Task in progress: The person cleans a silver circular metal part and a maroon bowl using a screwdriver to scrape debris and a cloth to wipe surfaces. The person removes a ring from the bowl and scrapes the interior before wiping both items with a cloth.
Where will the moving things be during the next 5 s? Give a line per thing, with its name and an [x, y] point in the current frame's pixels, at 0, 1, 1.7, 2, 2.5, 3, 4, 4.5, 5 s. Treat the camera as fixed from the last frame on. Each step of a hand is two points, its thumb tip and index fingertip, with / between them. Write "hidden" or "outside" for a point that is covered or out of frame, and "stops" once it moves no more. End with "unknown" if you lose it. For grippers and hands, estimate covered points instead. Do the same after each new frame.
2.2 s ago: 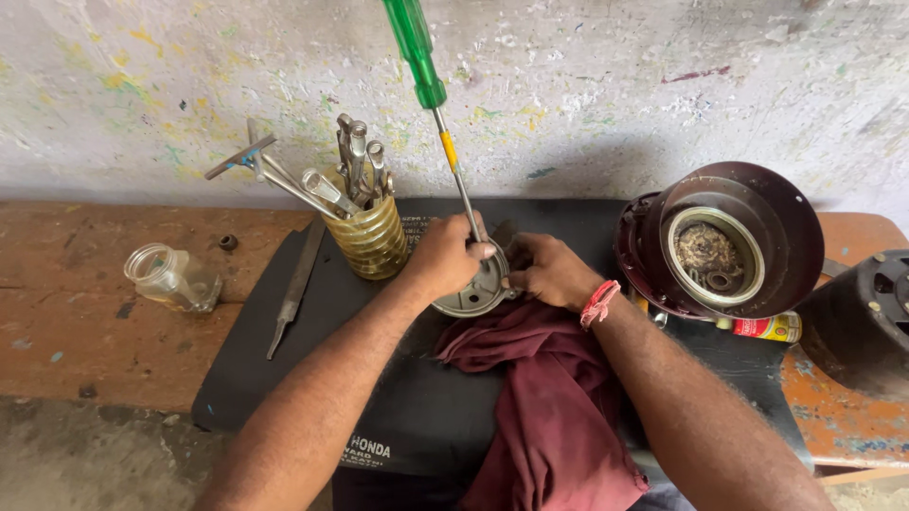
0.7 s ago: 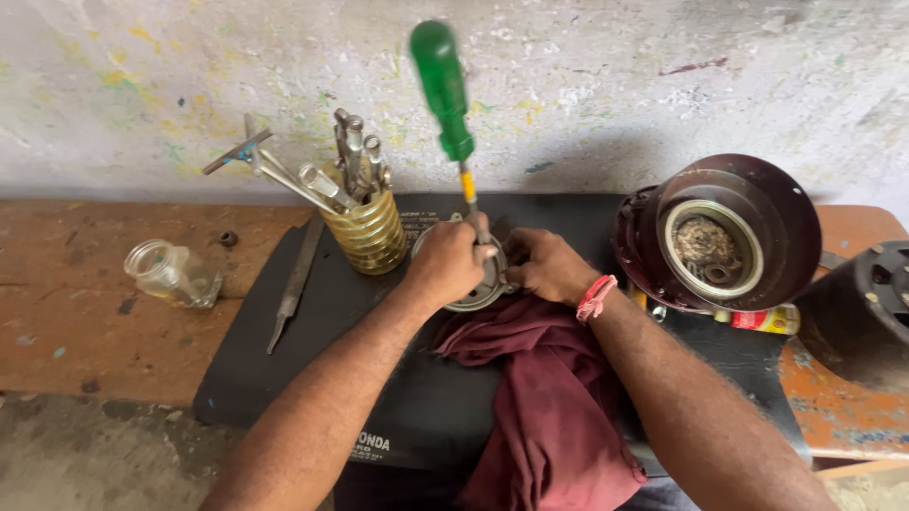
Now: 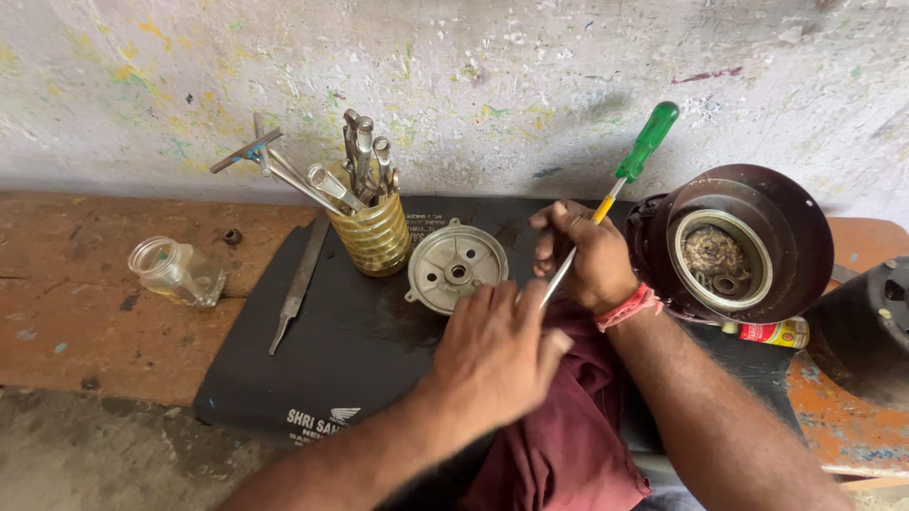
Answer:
green-handled screwdriver: [608, 203] [670, 177] [671, 181] [655, 182] [616, 179] [508, 217] [468, 194] stops
silver circular metal plate: [457, 270] [451, 261] [494, 261] [451, 270] [301, 322] [302, 330] stops
maroon metal bowl: [744, 244] [744, 244] [744, 244] [744, 244] [744, 244] [744, 244] [755, 232] [623, 147] [528, 209]
pale metal ring: [721, 260] [721, 260] [721, 260] [721, 260] [721, 260] [721, 260] [721, 260] [618, 164] [523, 225]
maroon round motor cover: [646, 255] [646, 255] [646, 255] [646, 255] [646, 255] [646, 255] [646, 255] [646, 255] [689, 255]
left hand: [566, 329]/[539, 284] [431, 278]/[401, 268] [460, 267]/[454, 268] [406, 270]/[395, 269] [276, 311]/[237, 299] [502, 275]/[489, 258] [691, 242]/[652, 235] [565, 160]/[555, 183] [486, 218]/[487, 229]
right hand: [558, 203]/[535, 220] [595, 177]/[571, 193] [592, 181]/[583, 191] [571, 188]/[574, 205] [542, 205]/[554, 227] [531, 261]/[546, 247] [787, 270]/[784, 258] [668, 295]/[702, 270] [671, 305]/[673, 281]

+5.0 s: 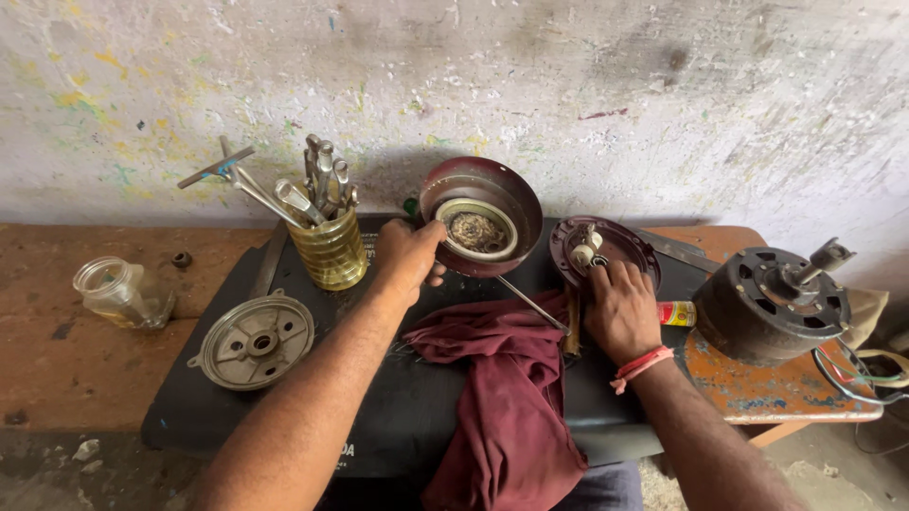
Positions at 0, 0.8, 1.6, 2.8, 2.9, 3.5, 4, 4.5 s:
maroon metal bowl: [480, 216] [503, 239] [466, 260] [471, 264] stops
pale metal ring: [476, 230] [495, 253] [459, 275] [616, 256] stops
maroon round motor cover: [605, 255] [637, 264] [612, 262] stops
small metal washers: hidden [501, 270] [462, 295] [460, 295] [459, 294] [452, 294] [453, 294] [473, 273]
left hand: [442, 227]/[442, 238] [450, 247]/[445, 247] [419, 249]/[416, 254] stops
right hand: [594, 299]/[595, 279] [625, 298]/[616, 279] [480, 251]/[484, 229] [533, 259]/[522, 244] [481, 294]/[470, 271] [457, 306]/[446, 291] [463, 311]/[450, 296] [472, 283]/[464, 276]

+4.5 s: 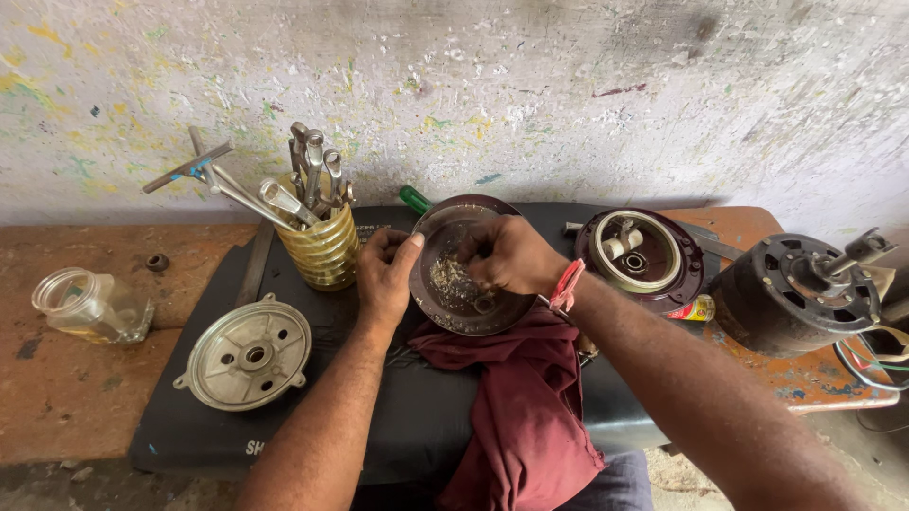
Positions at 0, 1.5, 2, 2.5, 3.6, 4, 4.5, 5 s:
green-handled screwdriver: [413, 199] [413, 199] [413, 199] [413, 199] [485, 253] [496, 263] [496, 255] [506, 249]
maroon metal bowl: [472, 265] [475, 261] [473, 265] [476, 264] [440, 223] [457, 255] [464, 239] [455, 242]
small metal washers: [474, 270] [472, 291] [484, 282] [636, 226] hidden hidden hidden hidden
left hand: [417, 240]/[412, 244] [416, 239]/[411, 242] [419, 242]/[413, 244] [417, 238]/[411, 241] [432, 248]/[404, 217] [456, 299]/[443, 261] [447, 290]/[444, 251] [440, 284]/[444, 238]
right hand: [473, 280]/[464, 272] [486, 317]/[472, 294] [489, 279]/[482, 268] [648, 216]/[639, 212] [508, 281]/[512, 262] [505, 277]/[511, 258] [515, 276]/[517, 263] [536, 270]/[536, 260]

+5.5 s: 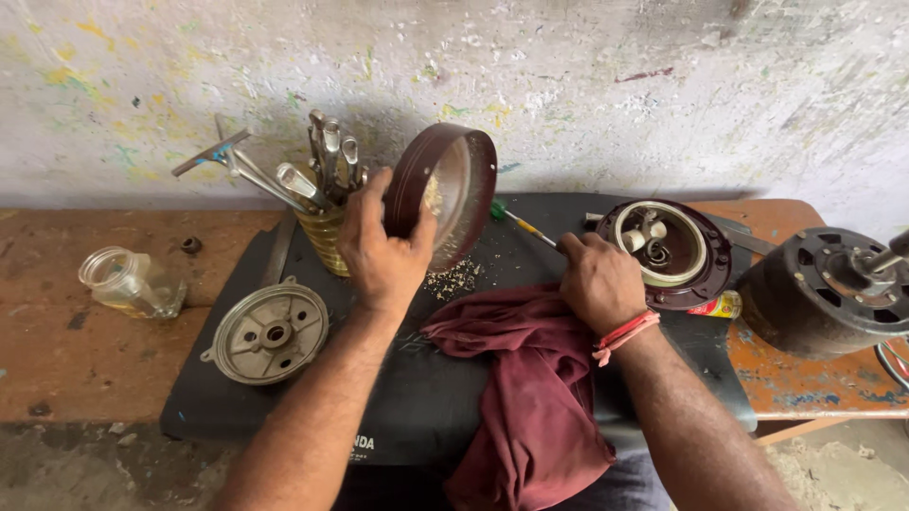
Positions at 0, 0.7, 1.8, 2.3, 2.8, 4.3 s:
green-handled screwdriver: [544, 238] [563, 248] stops
maroon metal bowl: [442, 197] [470, 136] [482, 150] [481, 153] stops
left hand: [422, 207]/[385, 172] [417, 170]/[408, 162] [426, 171]/[415, 159] [425, 173]/[415, 162] stops
right hand: [575, 259]/[566, 250] [488, 269]/[489, 257] [476, 284]/[468, 272] [493, 276]/[488, 267] [518, 241]/[504, 241] [461, 269]/[454, 260]

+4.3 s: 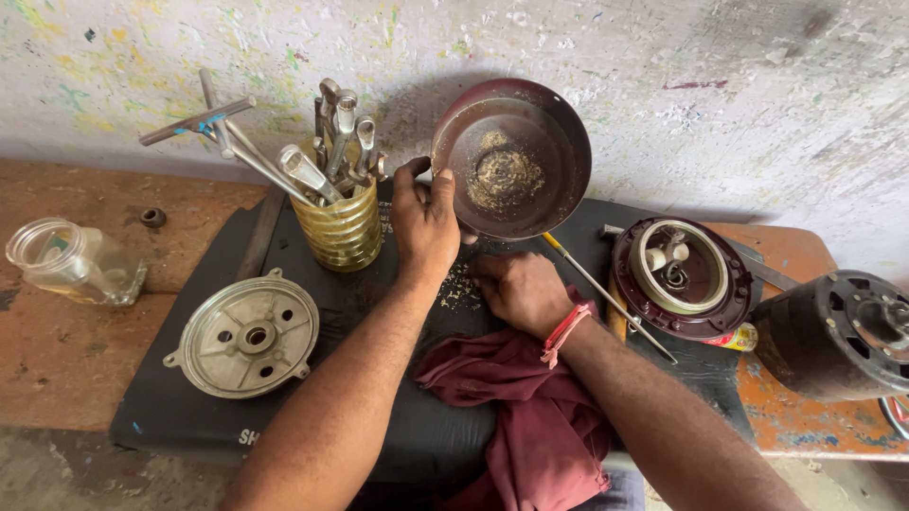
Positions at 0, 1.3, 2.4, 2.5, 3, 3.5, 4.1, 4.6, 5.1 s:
right hand: [477, 284]/[469, 273] [486, 287]/[479, 278] [497, 287]/[499, 279] [494, 289]/[501, 281] [642, 243]/[634, 240] [685, 283]/[665, 264] [538, 314]/[541, 294] [497, 288]/[498, 275] [482, 302]/[483, 291]

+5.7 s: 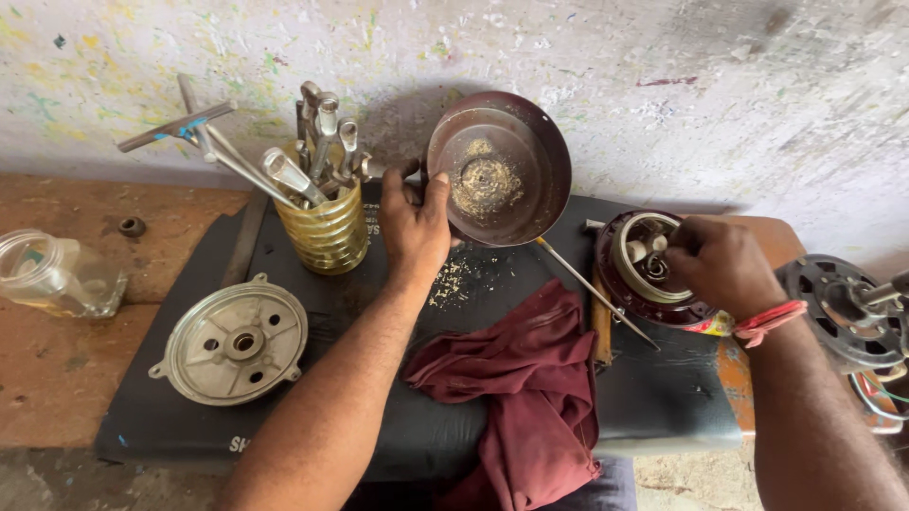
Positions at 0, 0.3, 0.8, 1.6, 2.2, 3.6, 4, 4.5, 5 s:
green-handled screwdriver: [565, 264] [565, 264] [565, 264] [565, 264] [565, 264] [652, 159] [652, 247] [665, 235] [668, 244]
maroon metal bowl: [498, 169] [499, 168] [507, 187] [506, 206] [500, 211] [507, 231] stops
maroon cloth: [525, 389] [525, 389] [532, 404] [494, 431] [678, 357] [637, 327] stops
left hand: [443, 177]/[425, 165] [443, 175]/[423, 163] [445, 177]/[436, 162] [476, 184]/[448, 160] [467, 182]/[442, 168] [460, 186]/[445, 174] stops
right hand: [670, 249]/[672, 245] [654, 269]/[647, 257] [532, 333]/[541, 320] [522, 375]/[526, 382] [712, 213]/[715, 208] [580, 192]/[587, 190] [528, 253]/[535, 251] [545, 253]/[546, 248] [540, 256]/[551, 256]

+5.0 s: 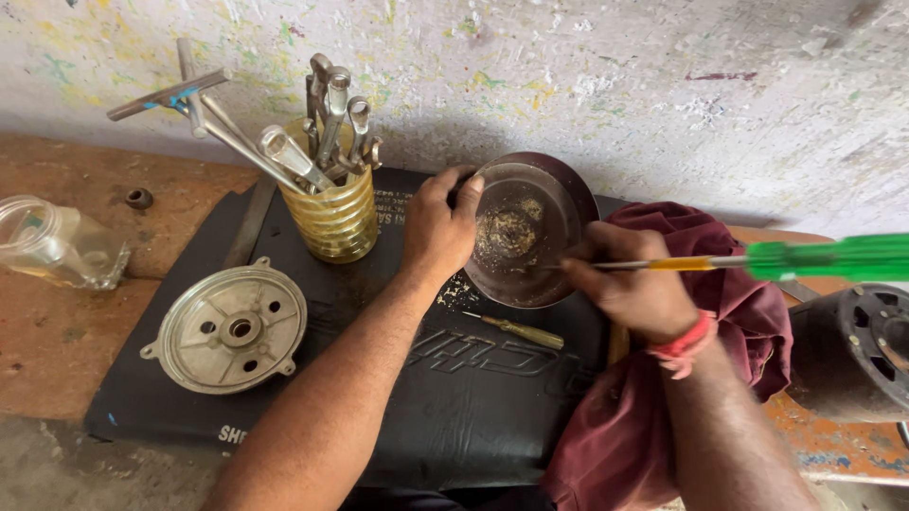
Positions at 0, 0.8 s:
green-handled screwdriver: [713, 263] [684, 262]
right hand: [566, 265]/[578, 265] [530, 246]/[537, 254]

